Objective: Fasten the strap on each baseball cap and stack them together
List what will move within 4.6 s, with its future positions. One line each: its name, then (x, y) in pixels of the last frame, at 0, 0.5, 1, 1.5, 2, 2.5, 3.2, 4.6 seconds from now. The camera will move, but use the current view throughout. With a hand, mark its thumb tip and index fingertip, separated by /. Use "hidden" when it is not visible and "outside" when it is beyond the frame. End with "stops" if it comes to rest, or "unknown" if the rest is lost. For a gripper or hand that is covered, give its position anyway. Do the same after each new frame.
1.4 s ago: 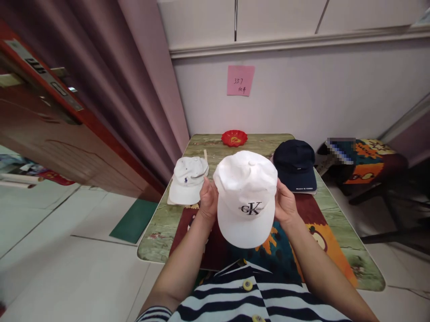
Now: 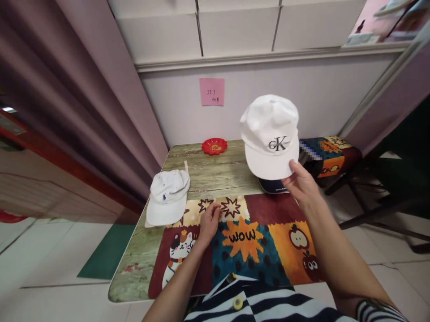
white CK logo cap: (271, 137) (274, 163) (273, 161) (273, 163) (276, 165) stops
white polo logo cap: (168, 196) (168, 196) (168, 196) (168, 196) (172, 196) (167, 188) (217, 222) (222, 217)
left hand: (220, 206)/(222, 209) (222, 211)/(222, 210) (222, 212)/(222, 210) (216, 208)/(213, 204) (168, 189)/(164, 188) (156, 177)/(154, 180) unknown
right hand: (287, 161)/(287, 155) (290, 175)/(294, 177) (269, 170)/(288, 163) (268, 176)/(291, 166) (246, 199)/(253, 188) (240, 202)/(244, 190) (240, 186)/(224, 188) (233, 205)/(233, 201)

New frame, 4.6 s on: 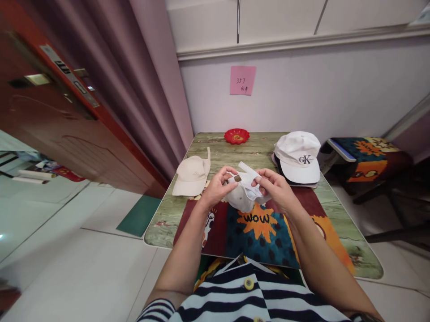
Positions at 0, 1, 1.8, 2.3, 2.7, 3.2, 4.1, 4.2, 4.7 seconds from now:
white polo logo cap: (242, 190) (241, 212) (240, 212) (238, 213) (238, 213) (239, 213) stops
left hand: (240, 185)/(237, 176) (241, 202)/(244, 195) (238, 200)/(237, 197) (234, 204)/(231, 199) (235, 204)/(232, 199) (237, 204)/(234, 199) (246, 210)/(244, 206) (246, 211)/(244, 206) (244, 210)/(240, 207)
right hand: (255, 178)/(254, 177) (244, 196)/(243, 198) (247, 197)/(247, 197) (243, 205)/(242, 207) (244, 203)/(244, 206) (244, 205)/(243, 208) (249, 208)/(249, 212) (248, 208)/(248, 211) (250, 209)/(251, 213)

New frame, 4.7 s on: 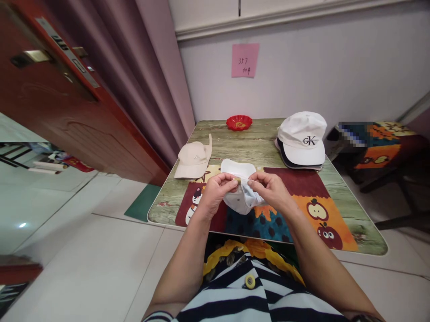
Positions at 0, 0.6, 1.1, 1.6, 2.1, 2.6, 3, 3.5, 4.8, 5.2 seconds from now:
white polo logo cap: (240, 187) (240, 187) (238, 187) (241, 159) (240, 170) (240, 169) (237, 169) (246, 176) (302, 97) (302, 136)
left hand: (241, 182)/(237, 181) (243, 178)/(239, 180) (233, 178)/(230, 172) (235, 142)/(233, 142) (231, 168)/(231, 166) (222, 164)/(225, 161) (218, 178)/(224, 168) (209, 146)/(217, 145) (240, 176)/(238, 177) (239, 178)/(238, 179)
right hand: (248, 183)/(249, 188) (246, 180)/(247, 185) (253, 192)/(254, 194) (256, 141)/(255, 146) (253, 162)/(252, 168) (265, 159)/(260, 155) (259, 172)/(249, 160) (289, 149)/(264, 148) (326, 117)/(323, 114) (317, 155)/(318, 152)

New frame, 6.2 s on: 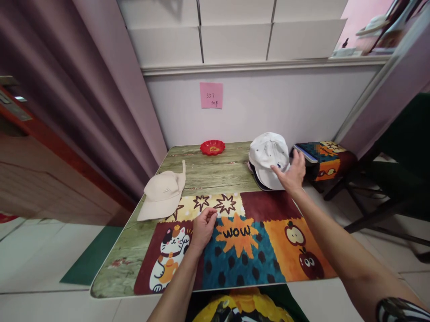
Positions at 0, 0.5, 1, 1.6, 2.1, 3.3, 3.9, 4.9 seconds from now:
beige baseball cap: (162, 194) (162, 194) (162, 194) (168, 194) (185, 177) (226, 213) (212, 228) (219, 226)
left hand: (217, 214)/(218, 214) (217, 213)/(217, 214) (218, 216)/(216, 213) (176, 188)/(145, 183) (193, 178)/(168, 158) (215, 216)/(212, 206) (210, 214)/(208, 212) (216, 220)/(212, 210)
right hand: (273, 166)/(294, 151) (256, 165)/(265, 149) (234, 184)/(239, 170) (222, 195)/(222, 193) (219, 193)/(219, 189) (234, 201)/(236, 201) (238, 236)/(231, 235) (228, 210)/(229, 213)

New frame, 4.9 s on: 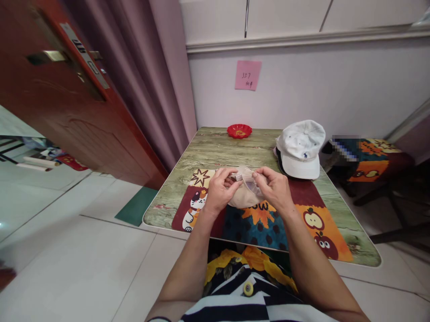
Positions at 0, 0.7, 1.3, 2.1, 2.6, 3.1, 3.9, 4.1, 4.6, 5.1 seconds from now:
left hand: (242, 183)/(239, 175) (237, 181)/(239, 175) (239, 183)/(241, 176) (241, 184)/(245, 179) (244, 186)/(248, 182) (242, 184)/(245, 180) (246, 186)/(249, 183) (246, 186)/(246, 181) (240, 184)/(239, 179) (238, 184)/(236, 188)
right hand: (254, 175)/(253, 180) (252, 176)/(251, 181) (249, 180)/(247, 185) (247, 182)/(246, 184) (251, 184)/(250, 187) (256, 185)/(255, 187) (251, 184)/(248, 187) (251, 185)/(249, 186) (254, 187)/(252, 188) (254, 186)/(254, 194)

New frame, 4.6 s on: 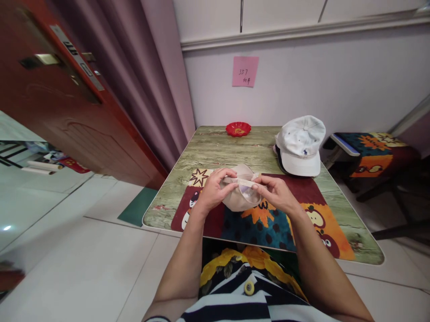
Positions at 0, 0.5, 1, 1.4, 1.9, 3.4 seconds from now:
beige baseball cap: (241, 189) (239, 188) (240, 188) (237, 188) (246, 198) (255, 200)
left hand: (238, 184)/(236, 179) (235, 184)/(234, 187) (226, 183)/(228, 185) (228, 196)/(230, 194) (195, 161)/(227, 159) (219, 174)/(233, 174)
right hand: (252, 186)/(249, 187) (251, 185)/(252, 193) (269, 180)/(259, 171) (254, 192)/(245, 178) (282, 163)/(261, 163) (284, 168)/(266, 166)

